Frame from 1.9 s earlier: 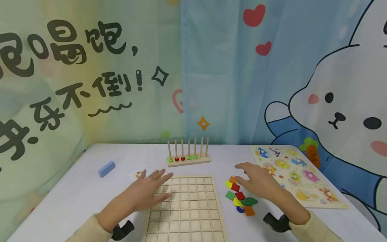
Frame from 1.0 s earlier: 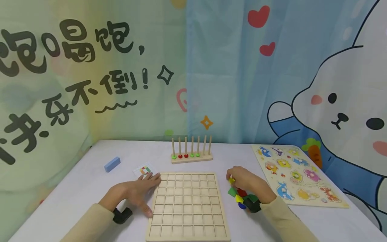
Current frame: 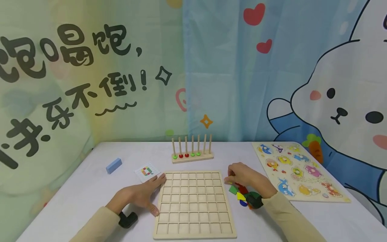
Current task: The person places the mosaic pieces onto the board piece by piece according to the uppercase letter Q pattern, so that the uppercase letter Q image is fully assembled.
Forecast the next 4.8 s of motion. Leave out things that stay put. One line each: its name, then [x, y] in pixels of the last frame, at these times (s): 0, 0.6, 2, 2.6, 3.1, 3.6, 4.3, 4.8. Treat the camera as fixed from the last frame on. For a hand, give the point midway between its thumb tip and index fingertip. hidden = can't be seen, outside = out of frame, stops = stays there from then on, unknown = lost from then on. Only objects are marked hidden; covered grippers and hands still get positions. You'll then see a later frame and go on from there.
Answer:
yellow mosaic piece: [229, 178] [227, 179] [208, 178] [199, 181] stops
right hand: [231, 179] [231, 180] [211, 178] [202, 181] [204, 179] [226, 171] [243, 175] [242, 175]

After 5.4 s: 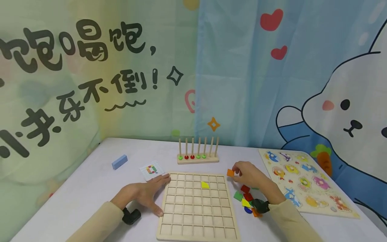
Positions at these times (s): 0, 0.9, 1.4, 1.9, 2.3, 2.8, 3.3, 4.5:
orange square mosaic piece: [230, 173] [199, 182] stops
right hand: [235, 174] [207, 183] [204, 184] [203, 185] [203, 182] [204, 182] [202, 182] [250, 177]

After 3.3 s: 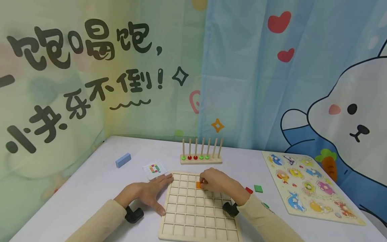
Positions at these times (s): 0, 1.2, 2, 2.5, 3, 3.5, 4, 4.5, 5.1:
yellow mosaic piece: [249, 205] [249, 205] [249, 205] [247, 208] [246, 209] [246, 206] [245, 203] [245, 201] [242, 196]
right hand: [205, 183] [253, 179] [258, 193] [251, 202] [250, 206] [248, 202] [249, 203] [251, 202] [248, 196]

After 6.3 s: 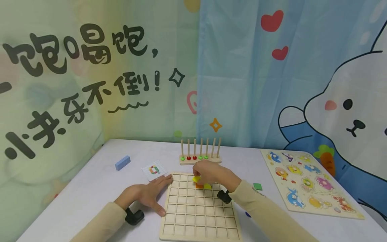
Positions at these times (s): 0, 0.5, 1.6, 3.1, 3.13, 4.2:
yellow mosaic piece: [197, 179] [191, 185] stops
right hand: [201, 181] [197, 184] [198, 182] [210, 176] [212, 176] [252, 181]

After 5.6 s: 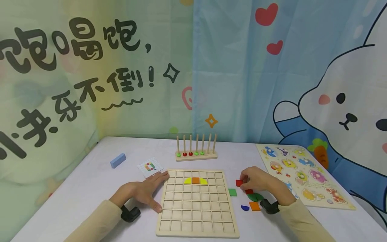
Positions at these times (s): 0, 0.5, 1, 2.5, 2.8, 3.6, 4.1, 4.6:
red square mosaic piece: [239, 183] [235, 181] [220, 184] [204, 188] stops
right hand: [243, 184] [238, 183] [225, 185] [210, 188] [210, 188] [210, 185] [211, 187] [214, 182]

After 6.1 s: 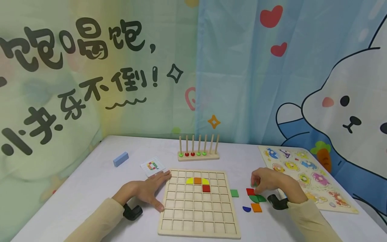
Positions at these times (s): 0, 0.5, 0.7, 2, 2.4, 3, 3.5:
red square mosaic piece: [250, 192] [250, 191] [249, 190] [248, 188] [245, 186] [234, 179] [222, 185]
right hand: [256, 187] [254, 186] [253, 187] [253, 188] [251, 187] [240, 180] [229, 186]

